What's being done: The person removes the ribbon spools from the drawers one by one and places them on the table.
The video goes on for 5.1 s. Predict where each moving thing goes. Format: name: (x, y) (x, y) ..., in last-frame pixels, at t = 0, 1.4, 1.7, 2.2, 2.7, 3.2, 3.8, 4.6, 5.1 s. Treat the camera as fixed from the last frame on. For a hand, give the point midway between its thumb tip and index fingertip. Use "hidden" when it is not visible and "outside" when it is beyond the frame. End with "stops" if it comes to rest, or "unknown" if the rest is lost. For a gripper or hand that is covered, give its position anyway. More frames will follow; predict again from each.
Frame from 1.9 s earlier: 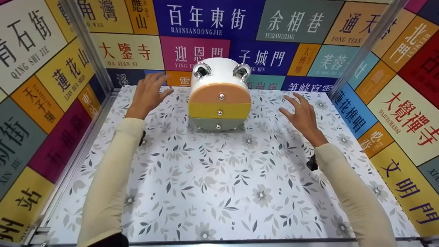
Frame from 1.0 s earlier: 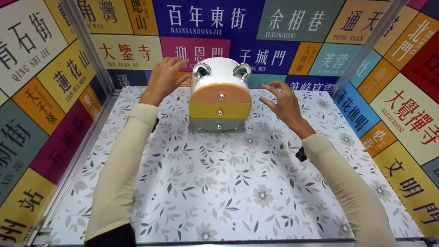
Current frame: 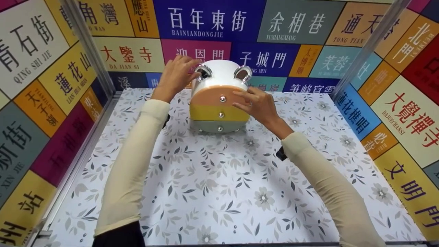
orange drawer: (221, 96) (218, 97) (218, 99) (218, 106) (220, 115) (220, 120) stops
right hand: (237, 96) (225, 97) (225, 100) (226, 106) (228, 116) (228, 123) (227, 125) (227, 99) (225, 104)

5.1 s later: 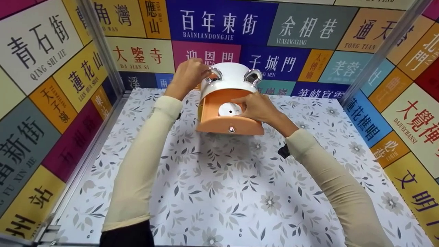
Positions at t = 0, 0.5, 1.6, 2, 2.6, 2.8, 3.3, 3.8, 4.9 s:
pink ribbon spool: (230, 110) (230, 111) (234, 106) (238, 102) (274, 98) (286, 106) (305, 118) (311, 133) (309, 140)
right hand: (234, 107) (236, 111) (237, 104) (241, 100) (273, 96) (285, 102) (305, 115) (314, 130) (314, 123)

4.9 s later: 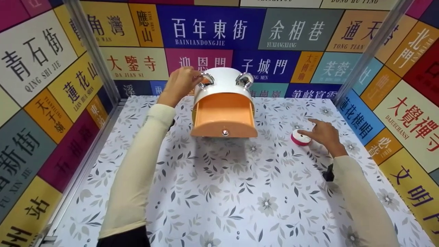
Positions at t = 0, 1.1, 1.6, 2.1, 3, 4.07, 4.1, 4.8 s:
orange drawer: (224, 126) (224, 126) (224, 126) (224, 126) (221, 126) (222, 114) (222, 113) (221, 104)
right hand: (308, 123) (294, 102) (280, 100) (254, 109) (230, 132) (231, 117) (231, 116) (229, 105)

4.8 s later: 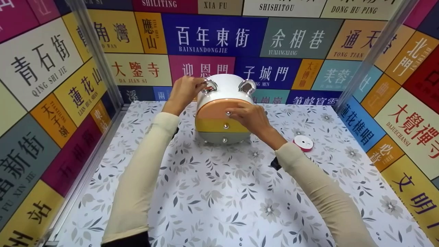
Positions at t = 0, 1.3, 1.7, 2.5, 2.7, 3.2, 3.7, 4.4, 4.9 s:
yellow drawer: (224, 126) (224, 126) (223, 125) (224, 125) (224, 126) (225, 128) (225, 133) (227, 138) (227, 140)
right hand: (232, 110) (232, 121) (231, 123) (230, 124) (230, 125) (231, 128) (233, 132) (234, 137) (234, 140)

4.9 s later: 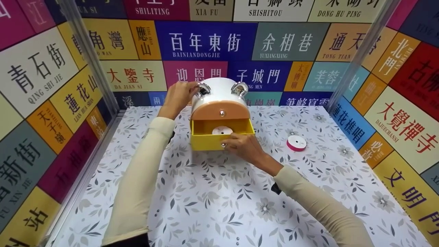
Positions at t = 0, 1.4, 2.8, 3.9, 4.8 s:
right hand: (228, 141) (227, 147) (228, 150) (230, 128) (229, 138)

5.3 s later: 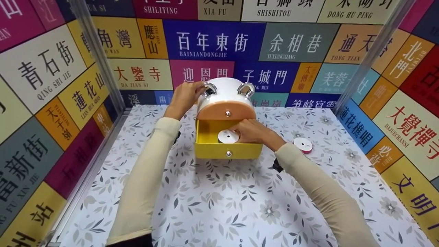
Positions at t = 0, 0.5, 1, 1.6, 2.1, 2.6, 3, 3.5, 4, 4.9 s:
green ribbon spool: (228, 137) (228, 136) (231, 134) (235, 130) (243, 128) (264, 119) (283, 121) (291, 129) (286, 134) (281, 143)
right hand: (236, 137) (235, 137) (238, 135) (242, 132) (249, 128) (268, 116) (287, 118) (295, 126) (290, 130) (287, 139)

